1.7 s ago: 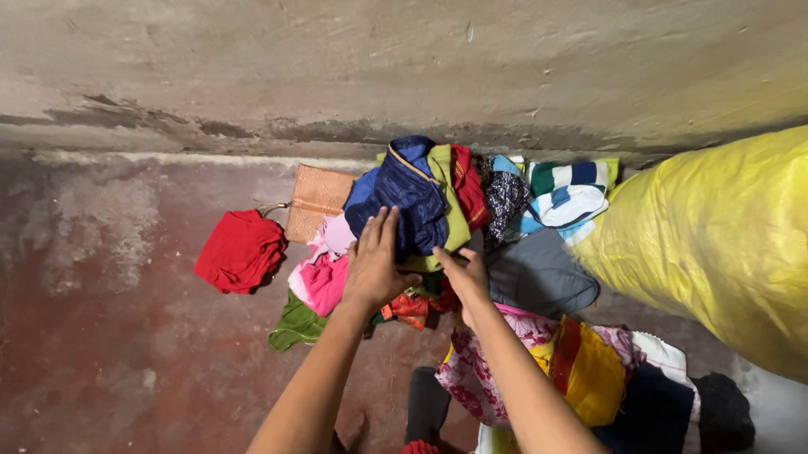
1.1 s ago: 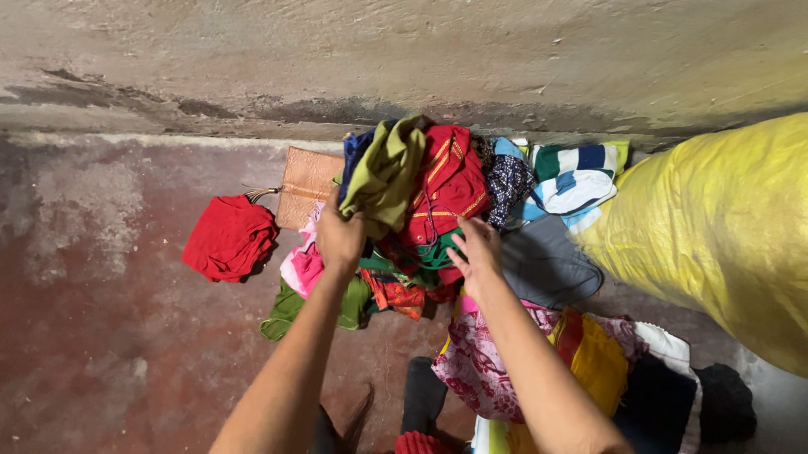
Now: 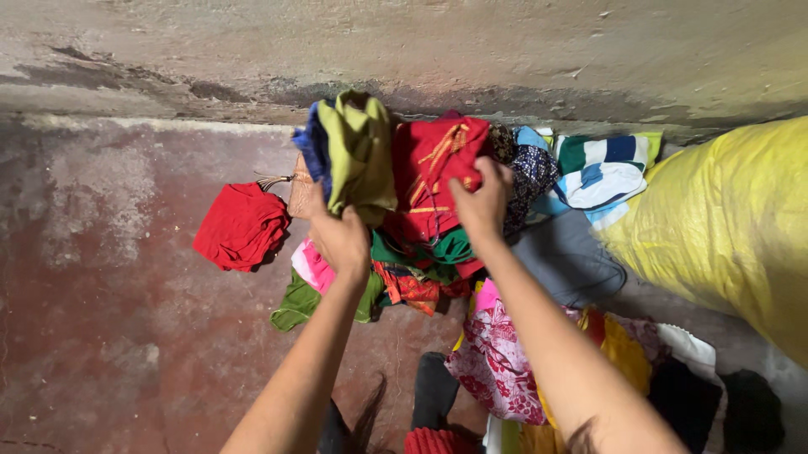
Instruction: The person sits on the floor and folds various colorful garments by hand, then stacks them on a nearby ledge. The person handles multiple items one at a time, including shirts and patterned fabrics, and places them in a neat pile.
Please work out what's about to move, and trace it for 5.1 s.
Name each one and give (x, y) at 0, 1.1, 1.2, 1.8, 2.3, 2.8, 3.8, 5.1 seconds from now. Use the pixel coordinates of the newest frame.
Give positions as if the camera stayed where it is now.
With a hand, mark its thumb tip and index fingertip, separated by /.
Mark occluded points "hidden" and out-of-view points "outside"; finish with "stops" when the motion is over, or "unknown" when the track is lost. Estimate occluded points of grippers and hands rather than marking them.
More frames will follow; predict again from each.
navy and olive folded garments: (347, 154) (125, 177) outside hidden hidden hidden hidden hidden
red garment with drawstring: (436, 170) (119, 271) hidden hidden hidden hidden hidden hidden
left hand: (347, 211)/(316, 183) (217, 211)/(223, 184) (92, 239)/(117, 194) unknown
right hand: (452, 185)/(472, 171) (505, 175)/(467, 165) (541, 203)/(476, 186) unknown

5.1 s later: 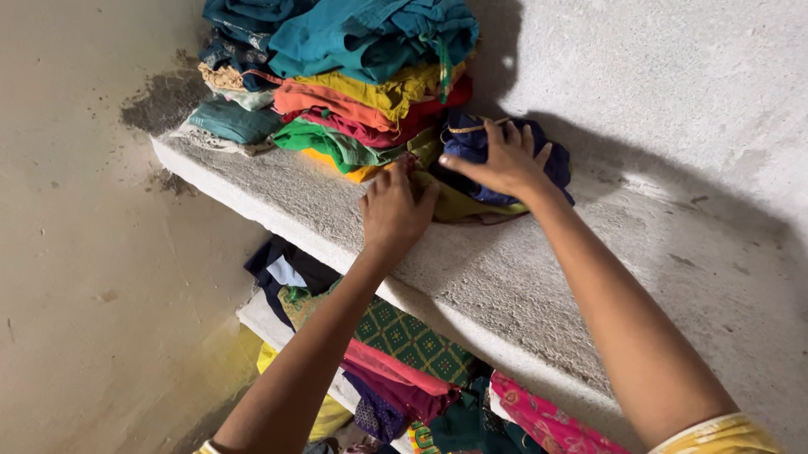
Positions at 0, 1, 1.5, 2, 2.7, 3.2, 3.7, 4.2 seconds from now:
navy and olive folded garments: (495, 170) (503, 166) (503, 166) (505, 167) (436, 225) stops
red garment with drawstring: hidden hidden (414, 187) (401, 204) (380, 233) stops
left hand: (434, 187)/(398, 152) (476, 203)/(433, 159) (487, 227)/(464, 172) (471, 213)/(449, 171) (168, 363)/(164, 333) outside outside outside
right hand: (447, 162)/(487, 119) (548, 146)/(576, 157) (538, 132)/(578, 124) (464, 168)/(480, 147) (264, 241)/(276, 210) outside outside outside/(195, 445)

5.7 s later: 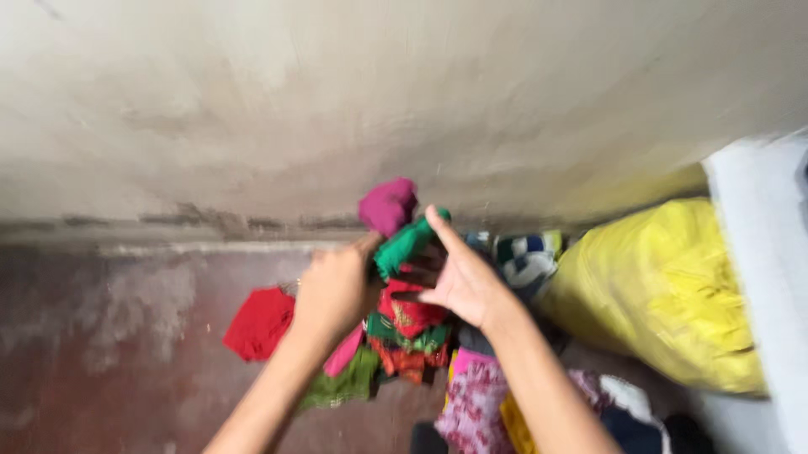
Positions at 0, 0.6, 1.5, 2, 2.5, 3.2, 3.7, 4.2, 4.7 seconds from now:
magenta and green folded garments: (398, 224) outside hidden hidden hidden hidden hidden hidden hidden

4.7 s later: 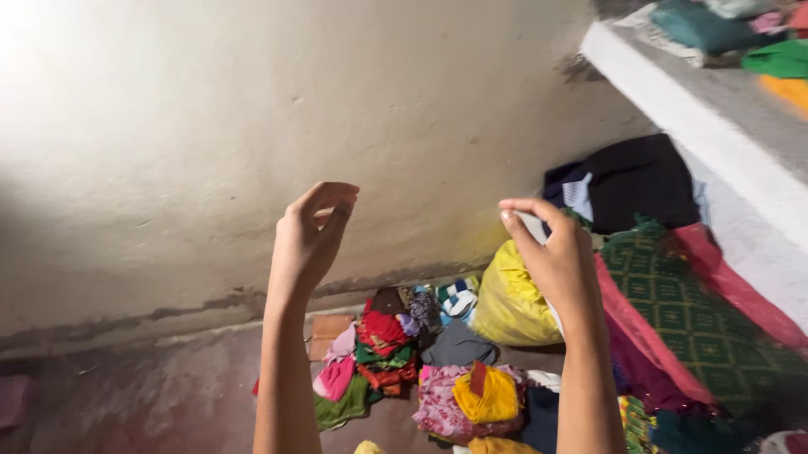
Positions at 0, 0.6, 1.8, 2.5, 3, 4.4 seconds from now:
red and gold folded garments: (380, 330) (380, 330) (380, 330) (387, 316) (383, 305) (289, 341)
left hand: (348, 198)/(352, 187) (277, 249)/(280, 241) (343, 330)/(343, 324) (351, 340)/(353, 339) (362, 335)/(361, 334) (289, 338)/(295, 319)
right hand: (509, 214)/(509, 208) (422, 243)/(429, 241) (392, 336)/(395, 320) (393, 336)/(390, 317) (397, 308)/(397, 300) (307, 375)/(320, 316)

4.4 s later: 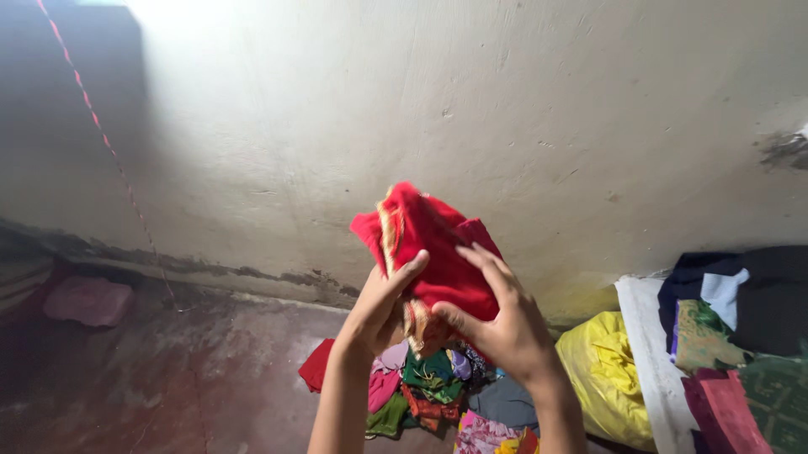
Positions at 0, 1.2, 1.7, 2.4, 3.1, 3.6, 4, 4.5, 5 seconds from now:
red and gold folded garments: (427, 259) (520, 244) (517, 310) (561, 326) outside outside outside outside outside
left hand: (422, 259)/(424, 247) (470, 230)/(486, 222) (461, 274)/(463, 272) (500, 298)/(523, 308) outside outside outside outside outside
right hand: (438, 308)/(467, 246) (565, 331)/(539, 323) (646, 339)/(597, 309) (655, 375)/(624, 342) outside unknown

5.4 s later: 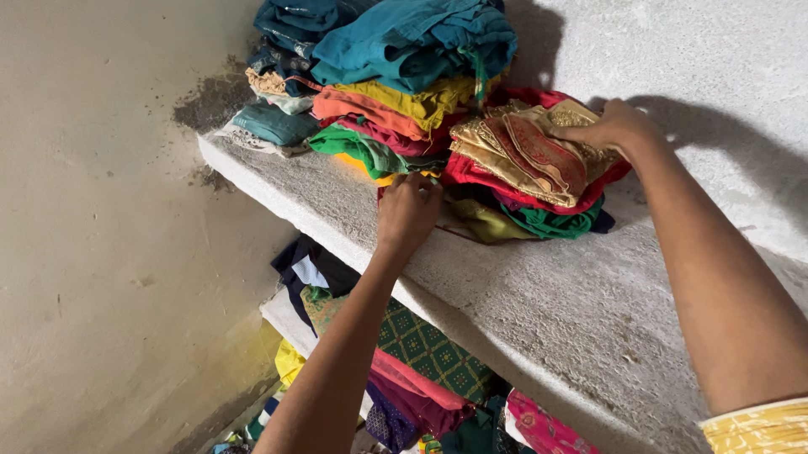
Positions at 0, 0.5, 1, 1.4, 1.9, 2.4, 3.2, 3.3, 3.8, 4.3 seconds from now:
red garment with drawstring: (381, 194) hidden hidden hidden (405, 189) (405, 189) hidden hidden hidden hidden
red and gold folded garments: (533, 151) (534, 135) (548, 139) (541, 137) (519, 142) (519, 142) hidden hidden hidden hidden
left hand: (436, 185)/(427, 187) (435, 183)/(428, 186) (437, 183)/(430, 185) (438, 181)/(430, 183) (379, 279)/(381, 255) outside outside outside outside outside
right hand: (553, 139)/(592, 116) (559, 106)/(612, 49) (504, 130)/(523, 112) (507, 110)/(533, 85) (436, 250)/(448, 237) (190, 390)/(202, 382) outside outside outside outside

